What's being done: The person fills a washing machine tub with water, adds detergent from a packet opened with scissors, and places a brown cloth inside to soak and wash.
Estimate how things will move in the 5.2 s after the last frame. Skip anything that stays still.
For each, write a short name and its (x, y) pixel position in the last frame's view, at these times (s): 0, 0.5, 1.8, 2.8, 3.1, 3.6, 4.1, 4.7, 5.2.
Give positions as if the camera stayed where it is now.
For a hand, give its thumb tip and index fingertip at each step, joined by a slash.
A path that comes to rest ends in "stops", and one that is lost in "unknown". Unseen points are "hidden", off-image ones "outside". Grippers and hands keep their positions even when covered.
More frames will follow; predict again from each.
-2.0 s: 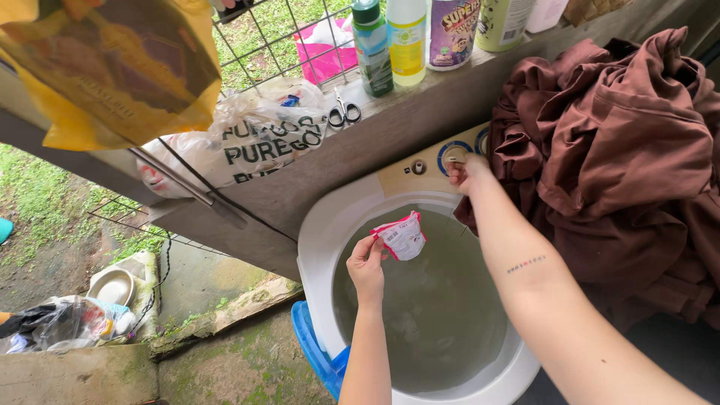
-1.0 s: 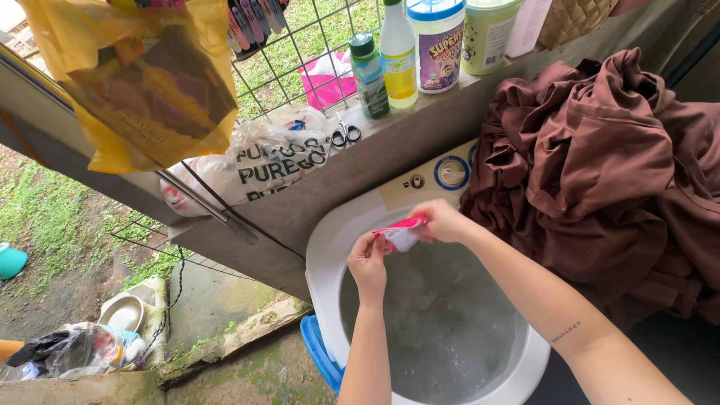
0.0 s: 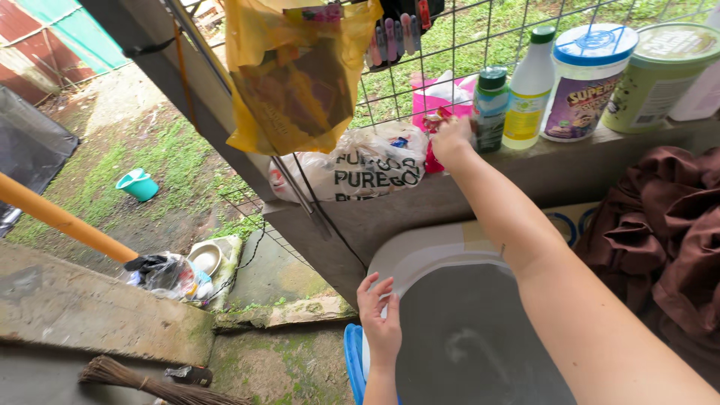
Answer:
pink detergent packet: (436, 137) (443, 141) (443, 141) (443, 141) (443, 141) (443, 141) (443, 141) (436, 292) (462, 290)
brown cloth: (658, 242) (658, 242) outside (571, 303) (560, 287) (619, 306) (662, 324) (691, 319) (691, 319)
left hand: (393, 295)/(392, 281) (410, 333)/(410, 318) outside (502, 315)/(466, 278) (464, 281)/(431, 250) (680, 396)/(623, 299) (653, 378)/(659, 317) (444, 312)/(434, 293) (451, 295)/(450, 284)
right hand: (443, 143)/(446, 139) (470, 172)/(443, 140) outside outside outside outside (711, 331)/outside (515, 310)/(500, 283) (462, 291)/(454, 279)

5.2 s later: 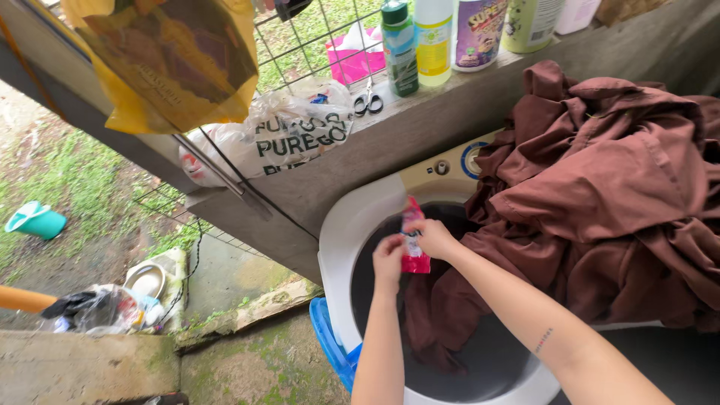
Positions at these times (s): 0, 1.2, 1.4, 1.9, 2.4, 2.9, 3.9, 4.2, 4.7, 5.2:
pink detergent packet: (414, 239) (690, 52) (714, 9) outside hidden hidden hidden hidden hidden hidden
brown cloth: (591, 208) (591, 208) (591, 208) (591, 208) (591, 208) (591, 208) (581, 223) (562, 231) (485, 266) (467, 296)
left hand: (405, 247)/(403, 236) (604, 83)/(612, 74) (611, 53)/(618, 46) (597, 71)/(588, 50) (622, 108)/(604, 78) (669, 159)/(641, 105) (515, 191)/(523, 175) (463, 239)/(466, 224) (400, 297)/(393, 275) (379, 315)/(364, 294)
right hand: (415, 240)/(406, 231) (649, 77)/(648, 51) (663, 60)/(661, 30) outside outside outside (697, 217)/(670, 162) (645, 206)/(643, 195) (455, 305)/(450, 283) (522, 339)/(498, 268)

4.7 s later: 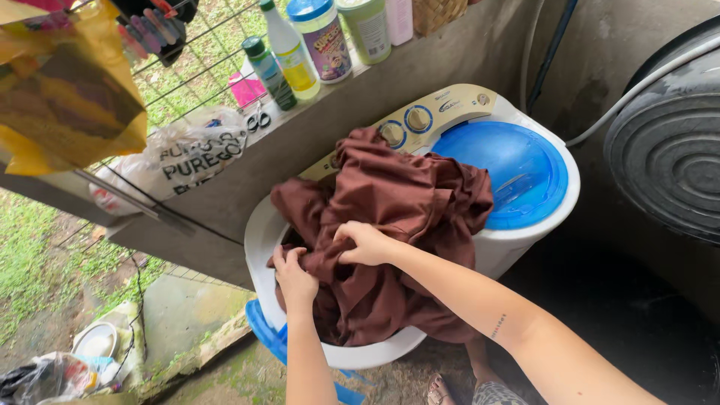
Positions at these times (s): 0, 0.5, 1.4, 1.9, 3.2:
brown cloth: (382, 231) (377, 263) (343, 275) (348, 267) hidden
blue wash tub lid: (276, 343) (276, 343) (296, 356) (284, 348) (326, 260)
left hand: (311, 269)/(303, 252) (300, 290)/(285, 276) (276, 320)/(246, 329) (255, 317)/(262, 321) (411, 306)/(394, 298)
right hand: (344, 259)/(338, 243) (411, 277)/(389, 229) (358, 265)/(338, 257) (334, 269)/(326, 257) (399, 244)/(406, 219)

